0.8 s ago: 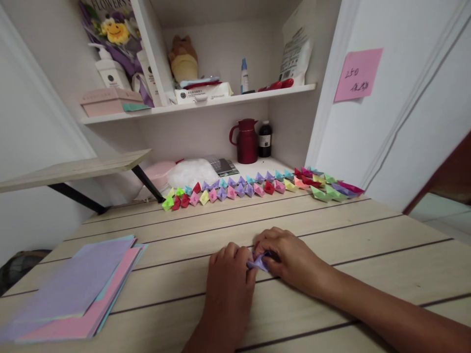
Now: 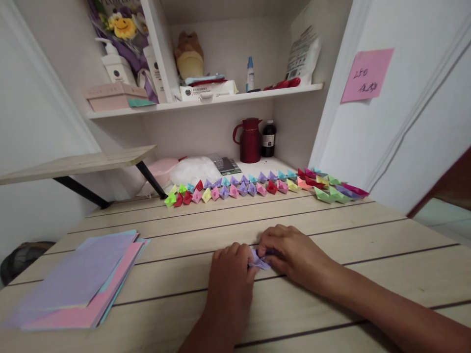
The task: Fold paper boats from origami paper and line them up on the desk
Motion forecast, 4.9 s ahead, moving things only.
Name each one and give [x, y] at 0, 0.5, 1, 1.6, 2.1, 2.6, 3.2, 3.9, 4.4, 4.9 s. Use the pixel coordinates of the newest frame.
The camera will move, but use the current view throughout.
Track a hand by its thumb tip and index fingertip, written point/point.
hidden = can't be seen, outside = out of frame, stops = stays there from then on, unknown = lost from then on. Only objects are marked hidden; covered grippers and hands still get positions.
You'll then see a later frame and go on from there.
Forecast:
small purple folded paper boat: [258, 260] [262, 263] [261, 264] [265, 263] [260, 255] [259, 251] [262, 252] [260, 251] [260, 255] [245, 235]
left hand: [253, 270]/[253, 269] [256, 271]/[260, 264] [260, 273]/[260, 267] [255, 271]/[261, 268] [251, 264]/[255, 267] [248, 257]/[249, 264] [250, 259]/[248, 266] [248, 251]/[237, 230] [255, 259]/[256, 267] [243, 239]/[247, 249]
right hand: [270, 257]/[262, 258] [270, 260]/[260, 257] [268, 260]/[261, 261] [274, 274]/[267, 263] [271, 258]/[273, 255] [264, 253]/[275, 248] [263, 250]/[275, 240] [267, 240]/[273, 245] [265, 246]/[267, 253] [267, 224]/[253, 237]

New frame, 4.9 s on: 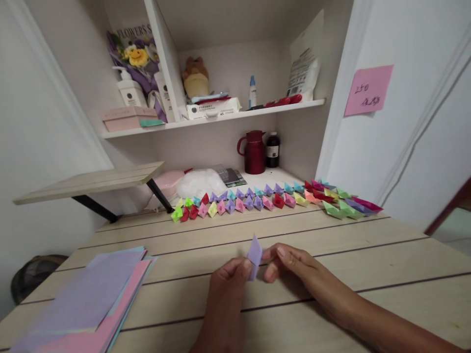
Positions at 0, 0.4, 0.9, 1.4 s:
small purple folded paper boat: [254, 257] [263, 262] [268, 270] [264, 282]
left hand: [252, 261]/[257, 272] [259, 266]/[267, 283] [262, 274]/[268, 289] [264, 276]/[265, 282]
right hand: [276, 246]/[262, 259] [270, 267]/[265, 278] [267, 268]/[273, 286] [263, 276]/[273, 294]

